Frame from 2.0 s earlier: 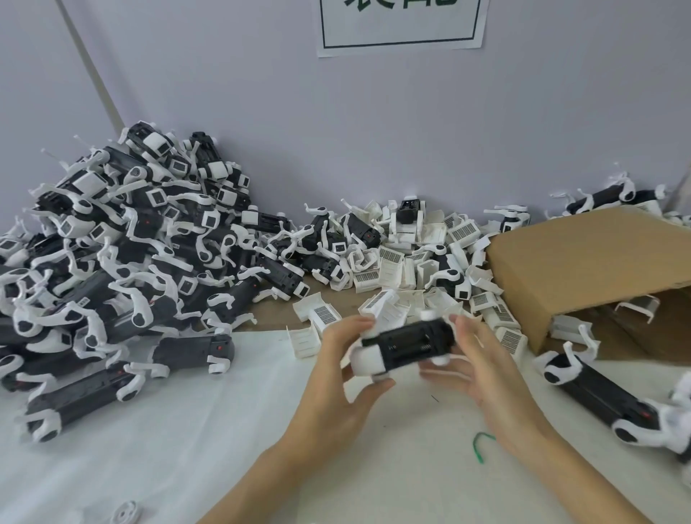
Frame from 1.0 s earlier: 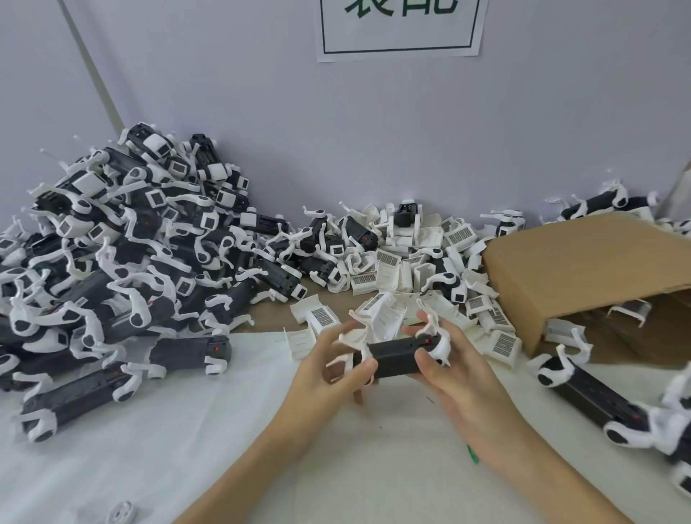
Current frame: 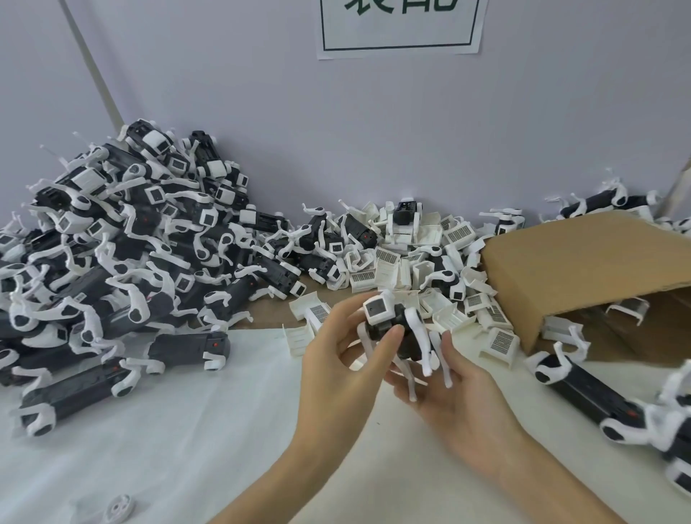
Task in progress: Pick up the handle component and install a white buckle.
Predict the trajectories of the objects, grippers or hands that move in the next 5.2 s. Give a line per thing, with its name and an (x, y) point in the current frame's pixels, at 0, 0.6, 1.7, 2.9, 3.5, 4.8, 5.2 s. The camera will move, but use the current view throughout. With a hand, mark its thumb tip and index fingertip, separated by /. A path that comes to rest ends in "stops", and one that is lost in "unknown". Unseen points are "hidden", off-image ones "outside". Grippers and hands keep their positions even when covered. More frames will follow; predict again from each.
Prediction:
black and white robot-dog handle component: (402, 335) (379, 344) (348, 345) (364, 365) stops
white grille buckle cover: (389, 303) (389, 303) (378, 315) (357, 347) (361, 349) (371, 370) (371, 367)
left hand: (396, 331)/(385, 303) (382, 344)/(366, 314) (341, 344)/(332, 336) (336, 334)/(351, 337) (348, 341)/(354, 340) (362, 365)/(357, 340) (365, 358)/(356, 330)
right hand: (443, 331)/(401, 342) (415, 344)/(415, 305) (422, 332)/(378, 297) (376, 366)/(358, 329) (379, 376)/(363, 329) (385, 371)/(381, 352) (384, 362)/(372, 352)

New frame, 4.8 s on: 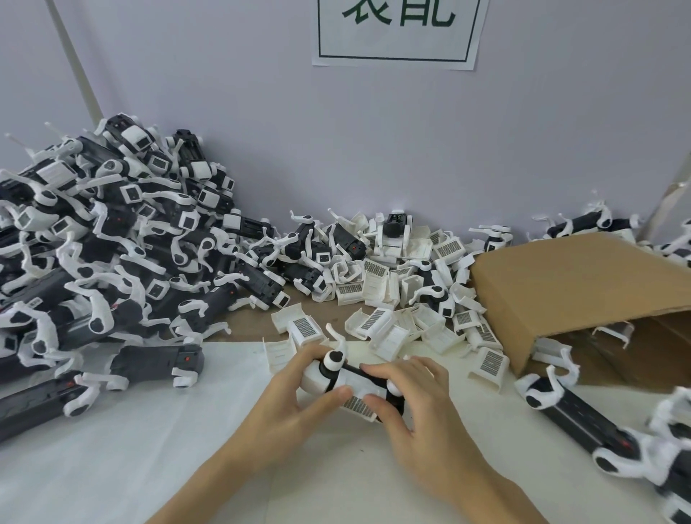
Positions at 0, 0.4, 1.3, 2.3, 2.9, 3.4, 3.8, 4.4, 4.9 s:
black and white robot-dog handle component: (356, 384) (352, 385) (350, 375) (355, 365) (546, 191) hidden hidden hidden hidden
white grille buckle cover: (358, 398) (359, 395) (355, 366) (362, 358) hidden hidden hidden hidden hidden
black and white robot-dog handle component: (394, 228) (394, 228) (394, 228) (394, 228) (394, 228) (394, 228) (400, 221) (396, 272) (385, 354)
left hand: (347, 387)/(342, 359) (351, 380)/(342, 348) (353, 390)/(349, 345) (343, 362)/(337, 343) (313, 333)/(343, 367) (359, 348)/(360, 365) (412, 245)/(415, 216) (387, 295)/(388, 284) (359, 372)/(359, 336)
right hand: (372, 393)/(368, 373) (370, 384)/(358, 373) (366, 393)/(354, 346) (376, 384)/(366, 343) (533, 238)/(477, 237) (441, 329)/(407, 338) (449, 329)/(414, 334) (448, 332)/(414, 337) (414, 342)/(397, 343)

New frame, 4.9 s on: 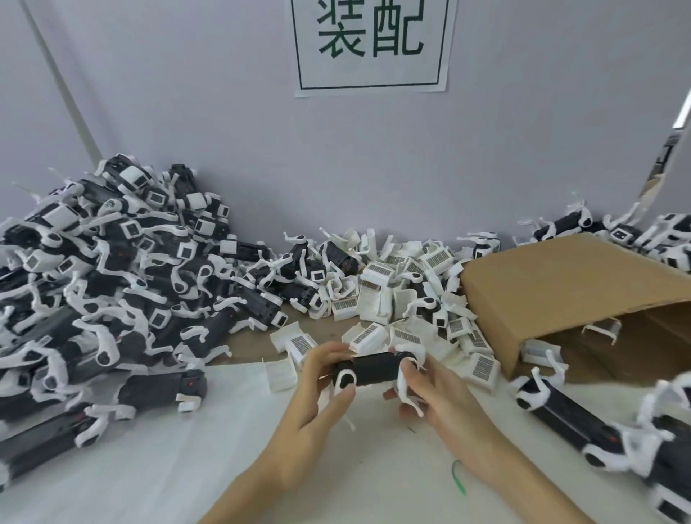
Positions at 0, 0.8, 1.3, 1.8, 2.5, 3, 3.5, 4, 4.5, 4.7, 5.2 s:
black and white robot-dog handle component: (376, 367) (377, 374) (375, 379) (363, 384) (378, 369) (369, 389) (375, 380) (367, 386) (370, 381) (362, 378) (348, 383)
left hand: (352, 386)/(350, 352) (355, 388)/(356, 364) (353, 390)/(341, 344) (341, 375)/(338, 366) (368, 411)/(342, 366) (377, 417)/(348, 354) (388, 410)/(374, 362) (338, 355)/(356, 362) (398, 387)/(380, 363) (357, 350)/(363, 367) (343, 371)/(339, 348)
right hand: (402, 354)/(388, 355) (407, 354)/(393, 366) (405, 368)/(387, 369) (382, 372)/(384, 356) (381, 383)/(377, 367) (380, 407)/(360, 366) (385, 406)/(363, 363) (373, 406)/(358, 359) (390, 404)/(362, 366) (381, 396)/(361, 368) (366, 394)/(373, 358)

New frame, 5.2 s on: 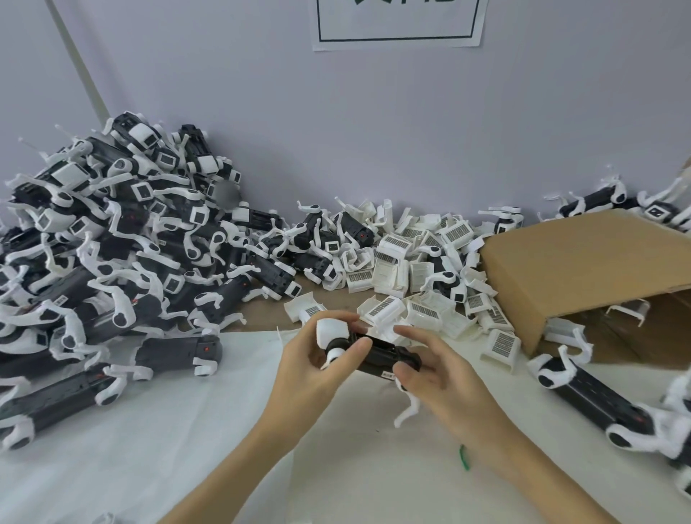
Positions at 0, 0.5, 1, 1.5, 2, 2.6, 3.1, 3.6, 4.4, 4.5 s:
black and white robot-dog handle component: (369, 353) (375, 363) (368, 356) (364, 356) (364, 355) (363, 354) (362, 355) (359, 356) (362, 367) (361, 370)
white grille buckle cover: (383, 310) (383, 310) (383, 310) (382, 306) (421, 316) (409, 328) (409, 336) (409, 325) (366, 353) (365, 356)
left hand: (365, 341)/(359, 318) (379, 397)/(364, 325) (373, 370)/(345, 320) (364, 363)/(346, 335) (364, 360)/(347, 337) (365, 358)/(345, 333) (365, 360)/(344, 335) (361, 359)/(343, 336) (344, 334)/(346, 336) (350, 340)/(349, 340)
right hand: (387, 365)/(392, 330) (387, 406)/(401, 316) (398, 362)/(407, 312) (385, 311)/(371, 286) (424, 306)/(421, 304) (418, 315)/(417, 312) (397, 337)/(390, 332) (408, 333)/(396, 320) (369, 382)/(366, 323) (366, 387)/(359, 326)

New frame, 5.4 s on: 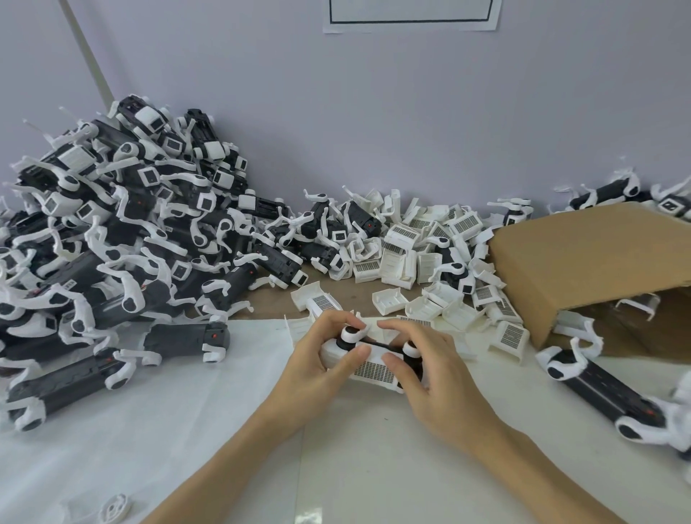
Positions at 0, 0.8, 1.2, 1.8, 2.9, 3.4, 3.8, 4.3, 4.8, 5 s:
black and white robot-dog handle component: (373, 357) (375, 346) (375, 347) (398, 344) (379, 340) (449, 235) (670, 204) stops
white grille buckle cover: (375, 366) (375, 334) (375, 337) (405, 329) (383, 340) (529, 275) (688, 205) hidden hidden hidden
black and white robot-dog handle component: (322, 256) (322, 256) (322, 256) (322, 256) (322, 256) (322, 256) (322, 256) (326, 253) (370, 285) (394, 312)
left hand: (365, 344)/(360, 326) (375, 352)/(375, 323) (372, 351)/(371, 327) (371, 327)/(385, 317) (368, 367)/(357, 309) (310, 307)/(342, 325) (339, 325)/(347, 348) (310, 264)/(322, 253) (342, 291)/(348, 284) (354, 318)/(359, 312)
right hand: (384, 355)/(379, 326) (388, 359)/(375, 318) (384, 362)/(384, 307) (410, 356)/(393, 303) (395, 366)/(394, 295) (484, 236)/(455, 242) (466, 297)/(437, 287) (456, 309)/(420, 306) (443, 314)/(419, 302) (408, 335)/(410, 297)

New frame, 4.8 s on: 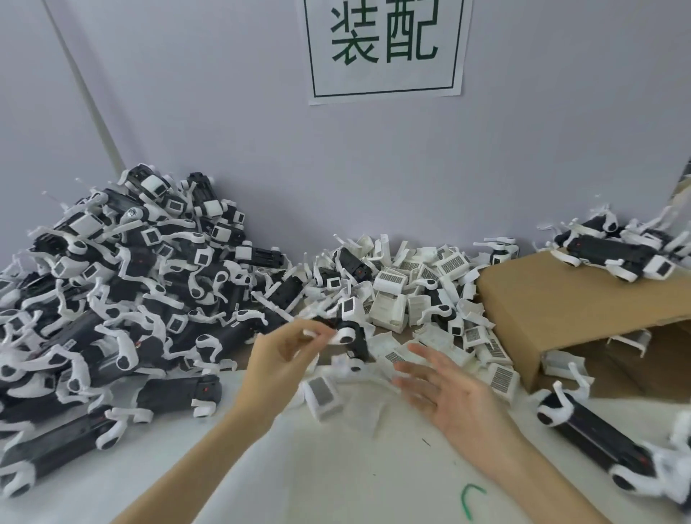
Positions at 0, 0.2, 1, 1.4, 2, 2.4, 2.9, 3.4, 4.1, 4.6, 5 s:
black and white robot-dog handle component: (351, 335) (373, 362) (364, 354) (379, 389) (381, 366) (377, 399) (374, 391) (366, 381) (380, 376) (378, 377) (347, 394)
left hand: (327, 341)/(332, 334) (335, 370)/(342, 362) (354, 370)/(338, 381) (369, 398)/(376, 395) (365, 404)/(335, 333) (354, 410)/(341, 338) (367, 385)/(337, 347) (364, 404)/(344, 350) (351, 388)/(356, 336) (332, 352)/(353, 333) (343, 366)/(337, 347)
right hand: (427, 360)/(405, 348) (391, 384)/(394, 344) (394, 375)/(398, 339) (420, 365)/(398, 377) (439, 340)/(400, 344) (403, 367)/(406, 342) (419, 361)/(404, 351) (420, 367)/(395, 340) (408, 364)/(371, 375) (417, 361)/(382, 366) (370, 422)/(375, 355)

